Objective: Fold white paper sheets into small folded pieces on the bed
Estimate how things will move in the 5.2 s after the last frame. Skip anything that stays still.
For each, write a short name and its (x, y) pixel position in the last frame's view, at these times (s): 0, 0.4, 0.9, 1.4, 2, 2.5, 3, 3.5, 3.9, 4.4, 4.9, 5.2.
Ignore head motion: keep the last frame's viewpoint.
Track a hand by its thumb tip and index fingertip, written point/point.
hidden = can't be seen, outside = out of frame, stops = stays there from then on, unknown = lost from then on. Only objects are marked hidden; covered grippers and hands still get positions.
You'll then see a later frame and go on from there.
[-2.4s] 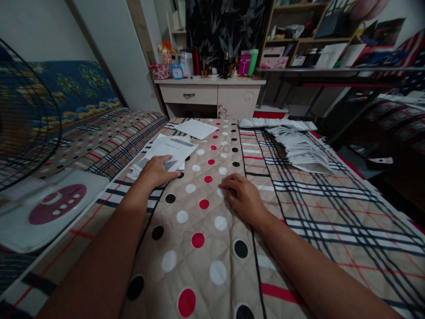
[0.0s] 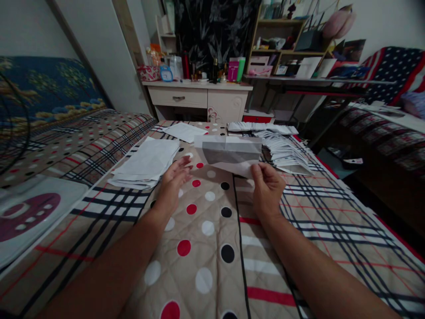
white printed paper sheet: (230, 154) (219, 175) (217, 184) (217, 189) (217, 203) (209, 181) (211, 176) (212, 176) (214, 174) (218, 178) (219, 186) (213, 177)
left hand: (189, 166)/(190, 158) (205, 173)/(203, 171) (207, 180)/(202, 175) (205, 185)/(202, 178) (204, 191)/(204, 188) (197, 179)/(193, 177) (199, 181)/(202, 175) (198, 187)/(205, 174) (200, 186)/(206, 181) (201, 185)/(208, 183) (202, 190)/(211, 186) (205, 187)/(209, 185)
right hand: (254, 165)/(248, 167) (246, 162)/(242, 166) (233, 176)/(235, 168) (229, 184)/(230, 179) (237, 192)/(231, 198) (234, 176)/(231, 172) (221, 197)/(213, 184) (222, 192)/(215, 191) (227, 185)/(224, 185) (238, 188)/(229, 190) (240, 182)/(234, 179) (219, 197)/(217, 190)

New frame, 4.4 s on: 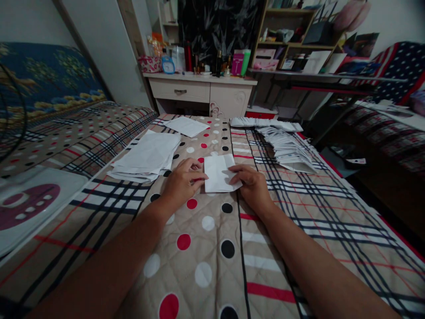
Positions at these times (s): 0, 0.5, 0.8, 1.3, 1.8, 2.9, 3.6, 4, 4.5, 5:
white printed paper sheet: (220, 174) (221, 182) (214, 172) (224, 180) (227, 198) (216, 171) (213, 169) (215, 166) (216, 168) (217, 170)
left hand: (202, 180)/(209, 178) (203, 185)/(212, 182) (206, 182)/(210, 180) (199, 167)/(197, 165) (210, 183)/(216, 173) (201, 179)/(208, 181) (207, 179)/(208, 176) (207, 185)/(217, 186) (210, 193)/(228, 187) (204, 179)/(207, 170)
right hand: (240, 184)/(230, 185) (242, 178)/(237, 174) (221, 193)/(219, 186) (243, 165)/(242, 165) (237, 170)/(237, 174) (228, 185)/(221, 187) (229, 179)/(228, 174) (220, 183)/(218, 182) (240, 184)/(240, 185) (240, 184)/(240, 185)

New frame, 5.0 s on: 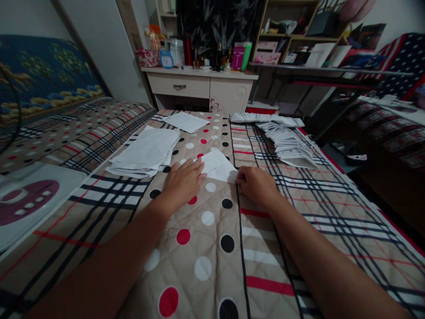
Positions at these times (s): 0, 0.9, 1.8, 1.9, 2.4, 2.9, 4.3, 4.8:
left hand: (203, 175)/(207, 166) (197, 179)/(203, 180) (207, 177)/(210, 178) (210, 180)/(211, 180) (204, 173)/(206, 161) (207, 177)/(217, 176) (207, 182)/(218, 174) (207, 183)/(220, 176)
right hand: (240, 180)/(239, 181) (230, 179)/(221, 171) (229, 181)/(222, 172) (228, 181)/(222, 174) (228, 174)/(225, 176) (230, 175)/(228, 179) (216, 185)/(219, 175) (225, 163)/(227, 150)

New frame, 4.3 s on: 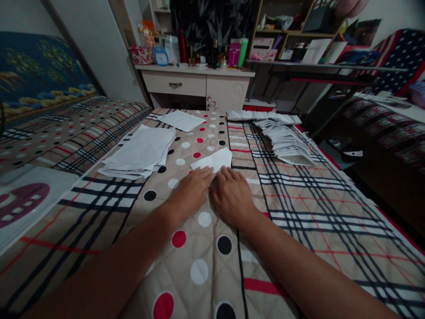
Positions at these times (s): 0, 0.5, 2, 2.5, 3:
white printed paper sheet: (214, 162) (211, 163) (213, 173) stops
left hand: (204, 182)/(215, 173) (204, 183)/(217, 175) (214, 180)/(214, 151) (215, 180)/(214, 170) (211, 177)/(212, 165)
right hand: (213, 185)/(216, 174) (223, 162)/(224, 149) (226, 171)/(226, 160) (225, 174)/(222, 173) (225, 175)/(233, 158)

